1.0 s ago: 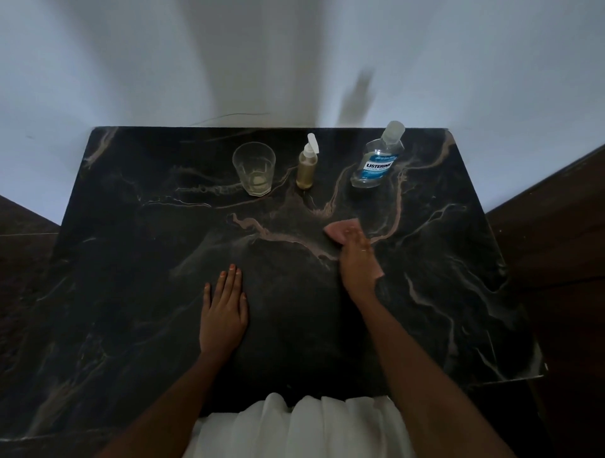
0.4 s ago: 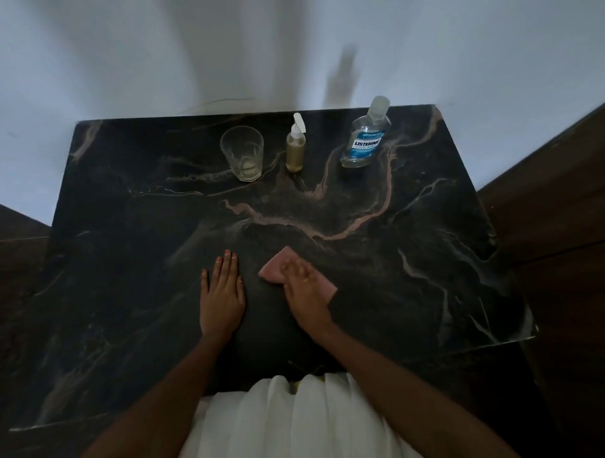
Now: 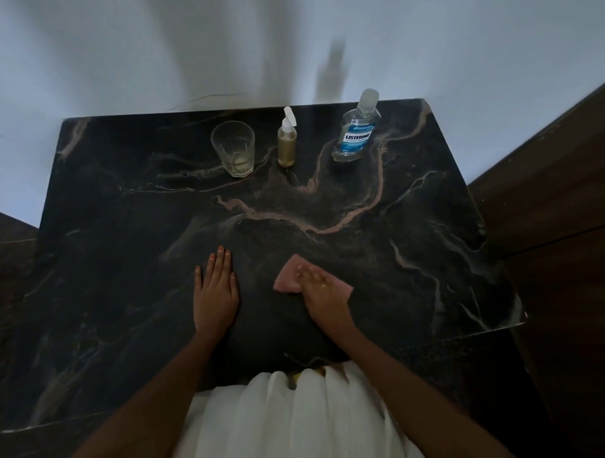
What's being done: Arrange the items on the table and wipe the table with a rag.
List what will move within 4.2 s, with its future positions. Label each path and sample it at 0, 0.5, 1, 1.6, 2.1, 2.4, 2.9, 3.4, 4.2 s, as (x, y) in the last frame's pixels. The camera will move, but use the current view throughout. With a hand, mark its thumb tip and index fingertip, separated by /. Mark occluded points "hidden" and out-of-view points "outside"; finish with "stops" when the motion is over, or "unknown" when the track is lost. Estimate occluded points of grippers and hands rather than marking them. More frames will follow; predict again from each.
pink folded rag: (313, 283) (378, 270) (311, 316) (409, 282) (285, 299) (304, 274) (304, 269) (300, 262) (179, 171)
left hand: (233, 274)/(224, 252) (234, 274)/(225, 251) (234, 274)/(225, 250) (233, 273)/(226, 250) (233, 274)/(225, 252) (234, 273)/(225, 250) (286, 262)/(276, 249) (287, 264)/(282, 257) (166, 170)/(160, 165)
right hand: (305, 293)/(298, 269) (365, 265)/(372, 245) (304, 329)/(292, 302) (393, 279)/(402, 259) (275, 307)/(266, 285) (297, 279)/(289, 263) (309, 252)/(313, 241) (309, 251)/(308, 244) (196, 182)/(195, 166)

